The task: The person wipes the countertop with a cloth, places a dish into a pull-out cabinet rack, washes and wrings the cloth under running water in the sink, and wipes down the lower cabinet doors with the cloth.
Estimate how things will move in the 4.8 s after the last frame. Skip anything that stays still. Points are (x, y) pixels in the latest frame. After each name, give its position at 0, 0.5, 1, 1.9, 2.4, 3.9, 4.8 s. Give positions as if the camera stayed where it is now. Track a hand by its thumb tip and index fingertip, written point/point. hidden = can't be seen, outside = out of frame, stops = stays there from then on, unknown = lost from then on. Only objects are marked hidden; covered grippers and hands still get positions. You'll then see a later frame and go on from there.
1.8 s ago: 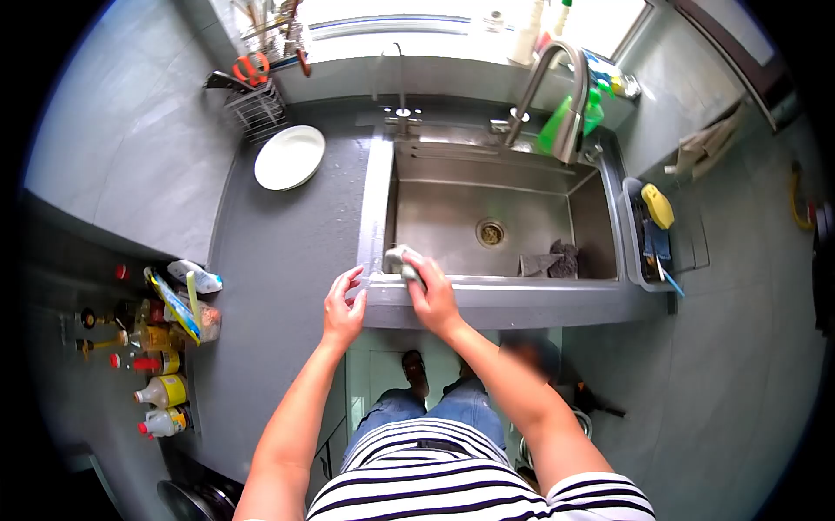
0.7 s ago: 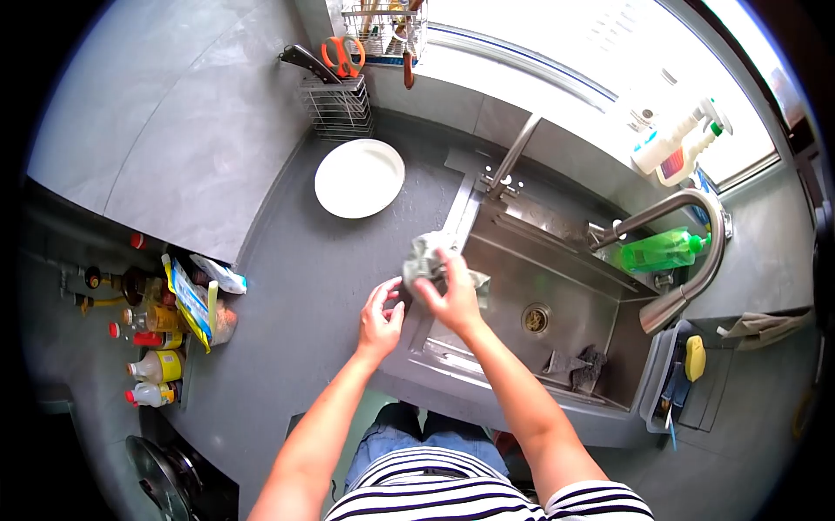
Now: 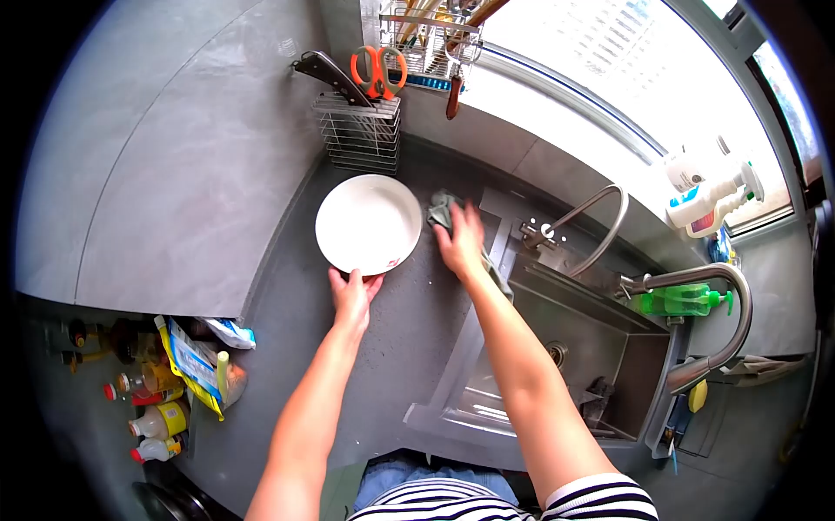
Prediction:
grey-green cloth: (446, 212) (445, 328) (444, 325) (559, 259) (568, 341) (453, 331) (453, 331)
white dish with red mark: (369, 224) (338, 224) (338, 224) (452, 295) (484, 331) outside outside
left hand: (357, 264)/(342, 259) (343, 289)/(331, 278) (366, 298)/(358, 286) (429, 345)/(409, 318) (467, 380)/(447, 357) outside outside
right hand: (437, 228)/(455, 204) (458, 335)/(442, 316) (475, 359)/(463, 343) (560, 280)/(562, 253) (577, 337)/(580, 327) outside outside

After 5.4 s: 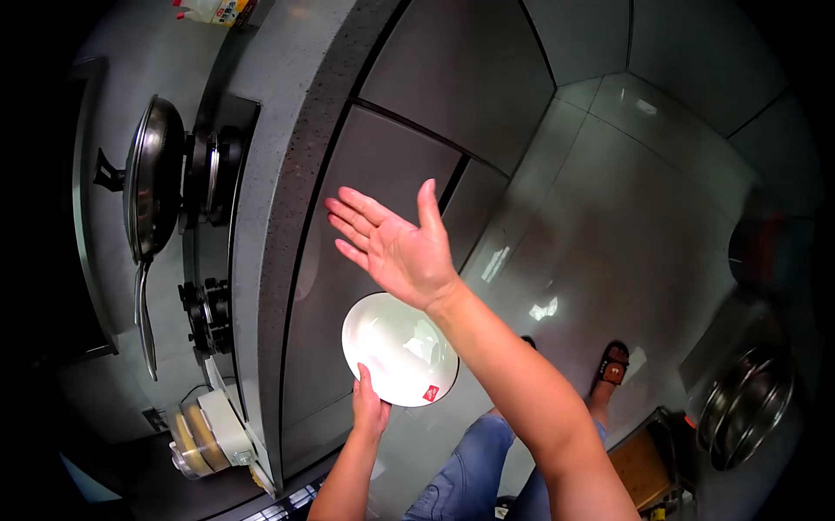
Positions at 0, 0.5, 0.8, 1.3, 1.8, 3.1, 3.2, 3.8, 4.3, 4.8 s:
white dish with red mark: (399, 349) (390, 358) (390, 377) (381, 418) (336, 448) (331, 381) (330, 378) (322, 390) stops
pull-out dish rack drawer: (359, 267) (344, 283) (336, 293) (361, 304) (455, 431) stops
left hand: (359, 364)/(373, 355) (357, 382)/(368, 367) (355, 403)/(368, 388) (336, 439)/(357, 423) (314, 462)/(344, 444) (334, 425)/(322, 400) (332, 425)/(321, 402) (326, 422)/(315, 405) (322, 424)/(314, 407) (320, 429)/(311, 413)
right hand: (435, 179)/(342, 194) (373, 185)/(294, 221) (349, 190)/(285, 226) (378, 213)/(309, 252) (356, 503)/(368, 442) (353, 393)/(328, 358) (353, 389)/(325, 357) (341, 402)/(314, 367) (331, 407)/(313, 374) (341, 418)/(317, 384)

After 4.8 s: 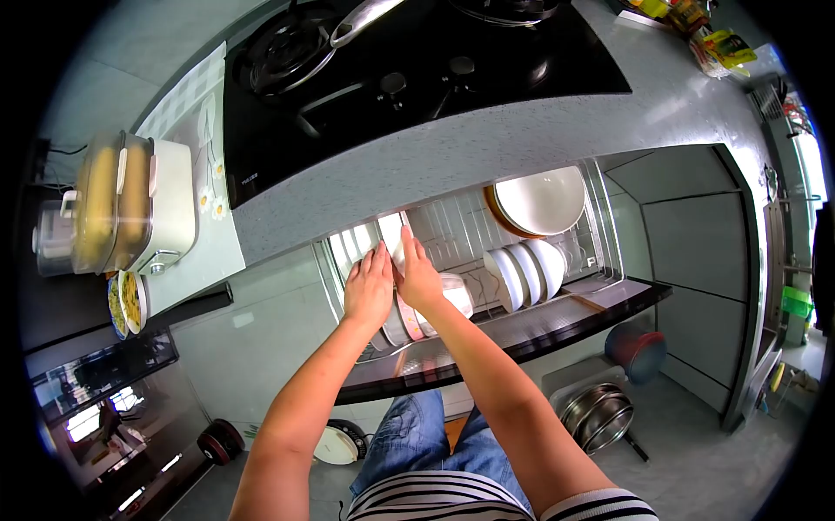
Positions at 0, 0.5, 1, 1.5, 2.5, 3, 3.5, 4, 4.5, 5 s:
white dish with red mark: (393, 240) (440, 226) (444, 230) (421, 229) (396, 238) (399, 239) (404, 235) (398, 236) (400, 238) (393, 239)
left hand: (385, 275)/(383, 252) (435, 286)/(433, 257) (407, 277)/(405, 249) (394, 279)/(394, 261) (379, 284)/(381, 269) (394, 288)/(394, 277) (400, 287)/(397, 272) (379, 282)/(382, 256) (381, 278)/(376, 240) (376, 284)/(371, 244)
right hand: (396, 274)/(408, 227) (446, 289)/(457, 242) (460, 236)/(492, 219) (424, 253)/(442, 225) (390, 268)/(412, 246) (406, 288)/(423, 249) (405, 280)/(421, 254) (387, 285)/(399, 246) (387, 275)/(412, 233) (387, 272)/(412, 234)

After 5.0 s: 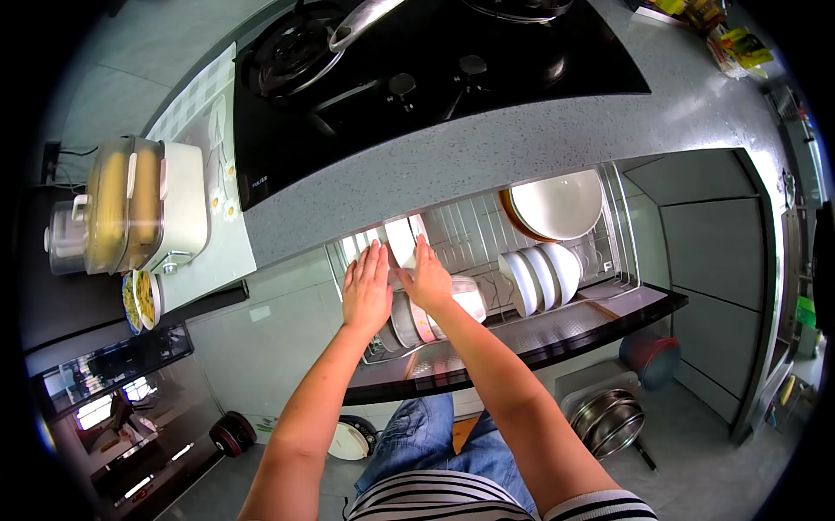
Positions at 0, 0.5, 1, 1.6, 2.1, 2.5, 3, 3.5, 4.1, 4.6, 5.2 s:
white dish with red mark: (406, 241) (411, 239) (424, 237) (427, 240) (397, 243) (392, 245) (411, 243) (411, 243) (411, 243) hidden hidden
pull-out dish rack drawer: (498, 339) (498, 339) (498, 339) (498, 339) (498, 339) (498, 339) (498, 339) (498, 339) (534, 292) (671, 292) hidden
left hand: (388, 287)/(382, 248) (386, 285)/(397, 244) (396, 268)/(414, 240) (385, 276)/(393, 261) (377, 283)/(382, 256) (373, 288)/(375, 255) (407, 305)/(405, 270) (536, 336)/(544, 301) (585, 344)/(598, 307) (715, 329)/(733, 297) (797, 240)/(797, 222)
right hand: (399, 275)/(426, 236) (409, 269)/(431, 242) (426, 264)/(442, 244) (429, 266)/(447, 245) (393, 273)/(414, 243) (387, 277)/(416, 239) (419, 291)/(430, 257) (654, 326)/(674, 320) (636, 288)/(635, 282) (730, 288)/(728, 270) (797, 255)/(797, 257)

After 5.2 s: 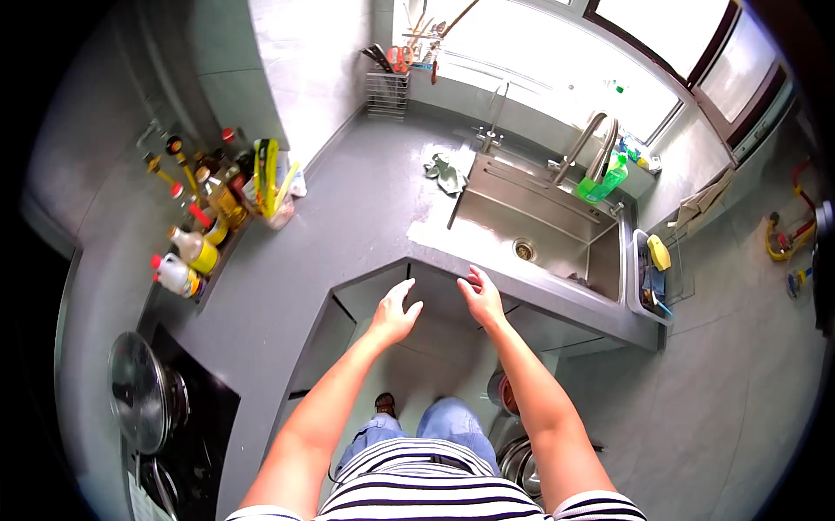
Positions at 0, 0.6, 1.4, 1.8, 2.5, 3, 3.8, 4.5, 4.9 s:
grey-green cloth: (444, 172) (443, 169) (510, 211) (510, 215) (507, 217) (507, 222) (447, 154) (443, 160) (450, 235)
left hand: (420, 306)/(411, 280) (460, 185)/(444, 188) (516, 197)/(513, 201) (521, 220)/(517, 225) (514, 218)/(515, 215) (508, 219)/(502, 221) (443, 174)/(436, 162) (397, 183)/(393, 175) (406, 183)/(404, 173)
right hand: (458, 282)/(471, 266) (456, 177)/(461, 168) (506, 199)/(509, 201) (513, 186)/(512, 191) (524, 199)/(524, 187) (511, 221)/(511, 215) (449, 151)/(450, 132) (443, 167)/(442, 150) (468, 242)/(451, 229)

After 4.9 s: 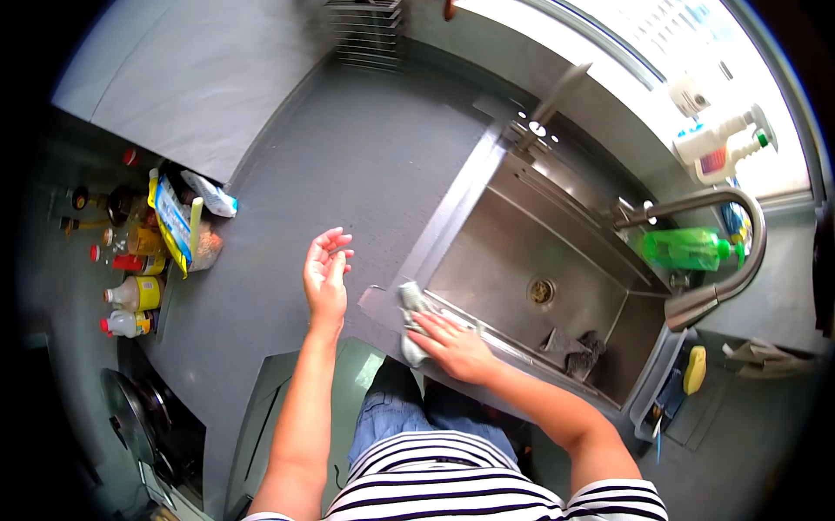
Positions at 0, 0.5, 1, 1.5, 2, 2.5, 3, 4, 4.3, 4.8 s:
grey-green cloth: (417, 323) (443, 343) (589, 391) (608, 395) (693, 310) (688, 303) (680, 290) (716, 276) (710, 283) (658, 317)
left hand: (343, 253)/(342, 232) (464, 267)/(472, 247) (523, 331)/(531, 319) (619, 408)/(614, 388) (691, 309)/(677, 263) (692, 292)/(688, 289) (687, 286)/(683, 273) (715, 264)/(720, 262) (709, 279)/(716, 264) (658, 316)/(665, 304)
right hand: (435, 352)/(415, 327) (446, 368)/(437, 342) (587, 400)/(597, 387) (626, 388)/(638, 368) (734, 326)/(747, 300) (748, 278)/(749, 284) (727, 304)/(723, 307) (737, 240)/(730, 245) (743, 229)/(733, 235) (679, 306)/(676, 288)

